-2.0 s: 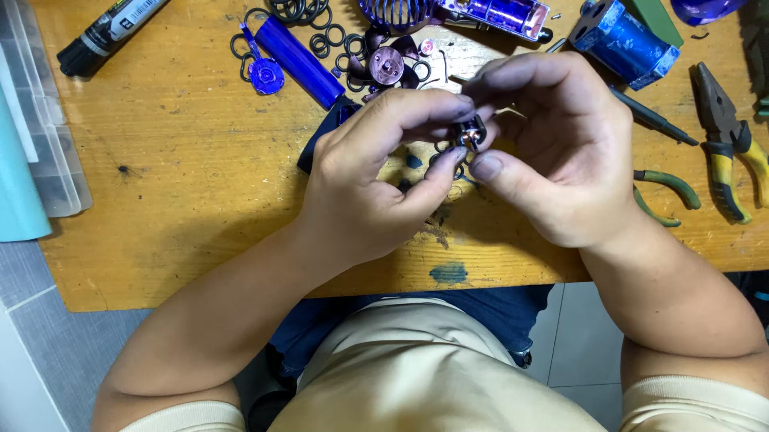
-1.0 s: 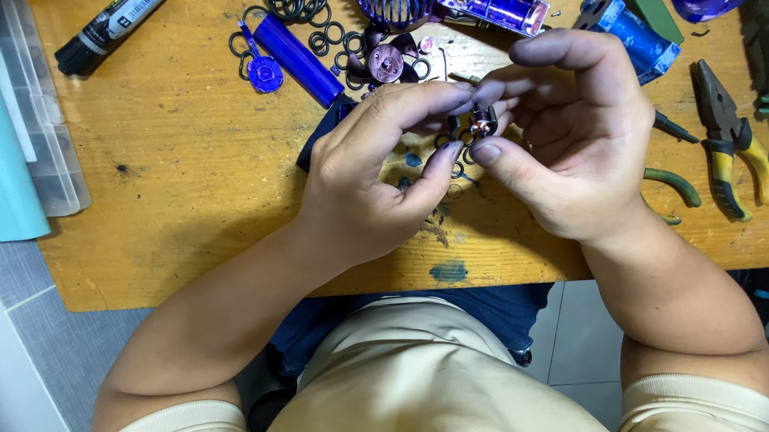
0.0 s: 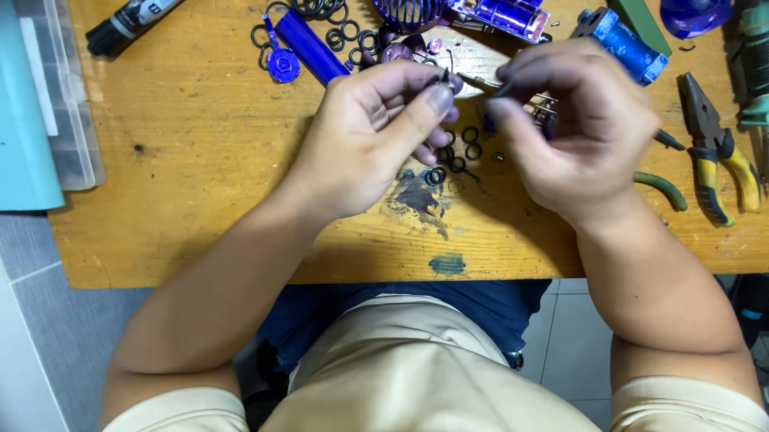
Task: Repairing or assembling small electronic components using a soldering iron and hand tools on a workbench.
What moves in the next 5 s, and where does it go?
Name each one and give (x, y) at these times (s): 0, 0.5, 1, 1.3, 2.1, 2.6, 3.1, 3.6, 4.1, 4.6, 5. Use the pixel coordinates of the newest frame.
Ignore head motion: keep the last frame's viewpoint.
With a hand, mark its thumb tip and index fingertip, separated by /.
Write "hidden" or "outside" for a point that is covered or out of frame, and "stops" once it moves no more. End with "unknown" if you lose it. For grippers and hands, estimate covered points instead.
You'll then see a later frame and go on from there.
small copper-wound motor rotor: (447, 82) (460, 111) hidden hidden hidden hidden (490, 106) (473, 130) (462, 131) (461, 127) (456, 126)
blue cylindrical motor housing: (358, 107) (358, 107) (358, 107) (358, 107) (387, 119) (416, 97) (439, 114) (447, 123) (449, 128) stops
small curved black magnet: (499, 91) (478, 108) (481, 92) hidden hidden hidden hidden hidden hidden hidden hidden
left hand: (446, 101)/(458, 90) (460, 132)/(471, 100) (440, 110)/(438, 80) (372, 163)/(393, 156) (397, 130)/(376, 112) (429, 113)/(418, 82) (442, 124)/(445, 90) (440, 129)/(453, 97) (435, 132)/(459, 105) stops
right hand: (492, 94)/(515, 81) (473, 114)/(491, 110) (475, 98)/(495, 86) (454, 108)/(467, 102) (431, 130)/(429, 122) (465, 112)/(465, 87) (512, 97)/(510, 88) (479, 137)/(493, 129) (467, 146)/(477, 132) (466, 141)/(473, 130) (457, 133)/(467, 127)

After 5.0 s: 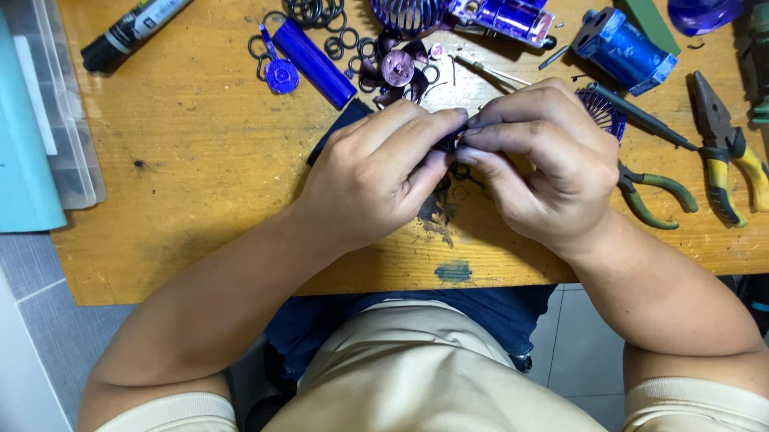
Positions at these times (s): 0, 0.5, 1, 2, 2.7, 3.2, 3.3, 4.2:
small copper-wound motor rotor: (460, 138) (453, 137) (445, 131) (441, 140) hidden hidden hidden hidden
blue cylindrical motor housing: (448, 140) (444, 138) (436, 130) (434, 140) (446, 141) (467, 154) (470, 159) (463, 156)
left hand: (438, 141)/(460, 117) (449, 144)/(459, 116) (449, 145)/(453, 119) (444, 150)/(449, 124) (459, 154)/(453, 117) (466, 175)/(465, 140) (469, 182)/(467, 145) (461, 173)/(466, 142)
right hand: (461, 145)/(471, 139) (467, 137)/(464, 131) (455, 162)/(459, 130) (447, 165)/(451, 143) (475, 137)/(471, 124) (483, 163)/(489, 158) (488, 172)/(494, 163) (476, 160)/(475, 167)

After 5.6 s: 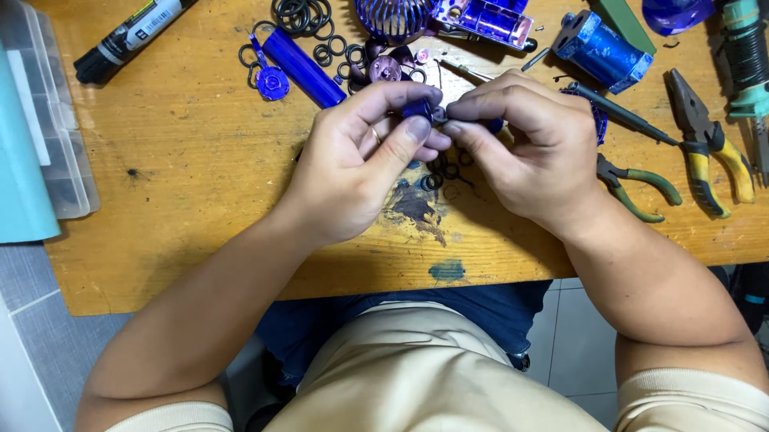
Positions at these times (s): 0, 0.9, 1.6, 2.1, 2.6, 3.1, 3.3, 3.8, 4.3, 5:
blue cylindrical motor housing: (417, 113) (412, 103) (401, 103) (406, 95) (426, 120) (429, 121) (431, 122) (431, 122) (430, 116) (396, 87)
small curved black magnet: (440, 115) hidden hidden (473, 77) (456, 101) (452, 108) (453, 109) (453, 110) (476, 101) (466, 96)
left hand: (426, 127)/(437, 96) (417, 126)/(429, 77) (402, 113)/(421, 82) (406, 117)/(416, 73) (423, 141)/(434, 97) (431, 144)/(443, 94) (433, 145)/(443, 95) (432, 145)/(442, 95) (428, 139)/(439, 91) (379, 98)/(398, 58)
right hand: (447, 118)/(455, 112) (559, 76)/(554, 75) outside (493, 78)/(499, 57) (471, 109)/(473, 96) (469, 108)/(465, 99) (471, 108)/(465, 99) (471, 111)/(465, 102) (492, 93)/(491, 83) (469, 99)/(483, 86)

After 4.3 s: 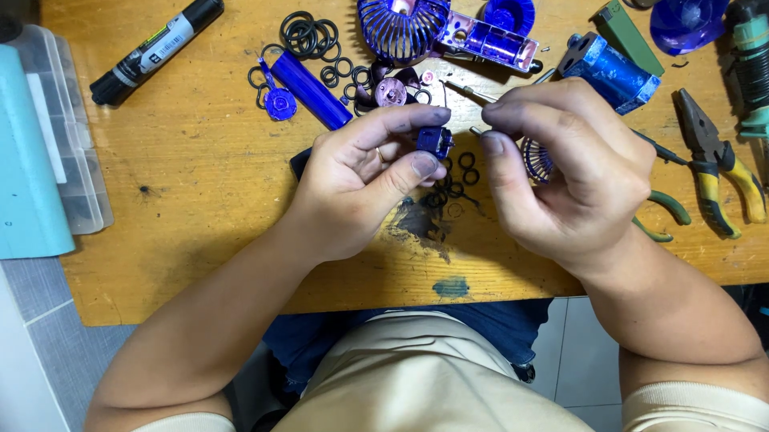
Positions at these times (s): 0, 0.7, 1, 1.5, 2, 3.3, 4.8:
blue cylindrical motor housing: (433, 142) (399, 117) (426, 135) (439, 145) (441, 149) (438, 153) (433, 155)
small curved black magnet: (477, 132) (468, 122) (468, 133) (459, 139) (461, 141) (456, 151) (457, 156)
left hand: (430, 164)/(442, 117) (382, 126)/(401, 89) (419, 159)/(419, 121) (432, 169)/(433, 144) (436, 166)/(442, 146) (425, 162)/(434, 142) (419, 154)/(432, 134)
right hand: (493, 126)/(492, 114) (472, 126)/(485, 114) (480, 131)/(486, 120) (473, 131)/(474, 126) (477, 134)/(476, 125) (463, 152)/(466, 141) (453, 176)/(504, 143)

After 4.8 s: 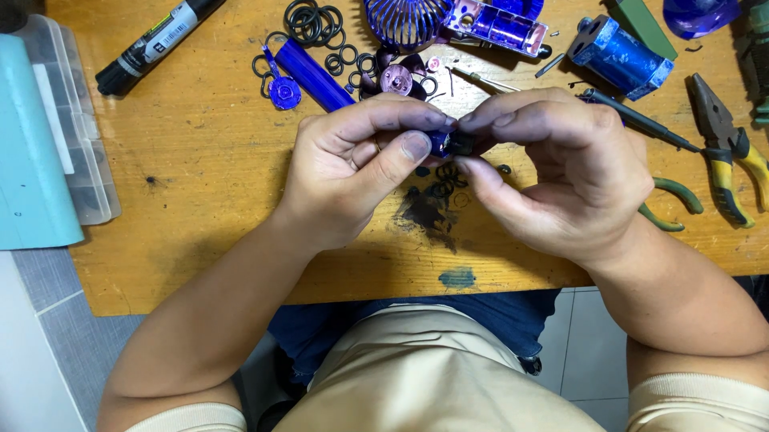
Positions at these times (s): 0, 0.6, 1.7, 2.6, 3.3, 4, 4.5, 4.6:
blue cylindrical motor housing: (437, 143) (438, 142) (438, 135) (438, 138) (433, 129) (437, 121) (389, 110) (400, 120)
left hand: (422, 142)/(436, 121) (422, 139)/(437, 119) (424, 138)/(422, 82) (425, 142)/(422, 86) (411, 135)/(424, 79) (426, 139)/(414, 65) (399, 136)/(382, 65) (406, 147)/(400, 71)
right hand: (457, 164)/(510, 128) (459, 162)/(508, 126) (459, 155)/(508, 128) (456, 155)/(502, 128) (472, 150)/(499, 82) (453, 132)/(461, 122) (510, 82)/(508, 43) (540, 53)/(533, 35)

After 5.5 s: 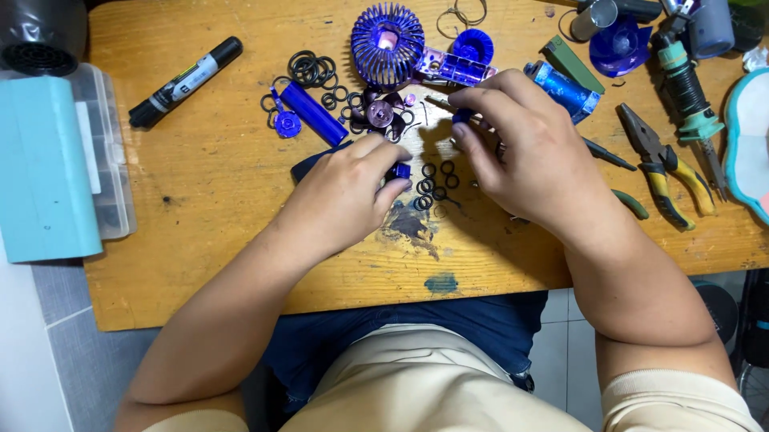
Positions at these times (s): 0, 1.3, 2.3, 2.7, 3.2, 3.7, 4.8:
blue cylindrical motor housing: (400, 172) (413, 148) (416, 150) (417, 152) (422, 161) (426, 159) (408, 142)
round blue motor end cap: (463, 118) (429, 149) (433, 151) (433, 155) (434, 162) (453, 151) (446, 147)
left hand: (406, 184)/(406, 158) (417, 167)/(421, 126) (412, 168)/(422, 126) (412, 167)/(425, 125) (410, 172)/(432, 137) (410, 170)/(435, 138) (394, 158)/(409, 119)
right hand: (458, 127)/(455, 96) (427, 162)/(436, 142) (430, 163)/(438, 137) (429, 174)/(458, 135) (422, 180)/(449, 153) (451, 166)/(490, 131) (447, 155)/(449, 132)

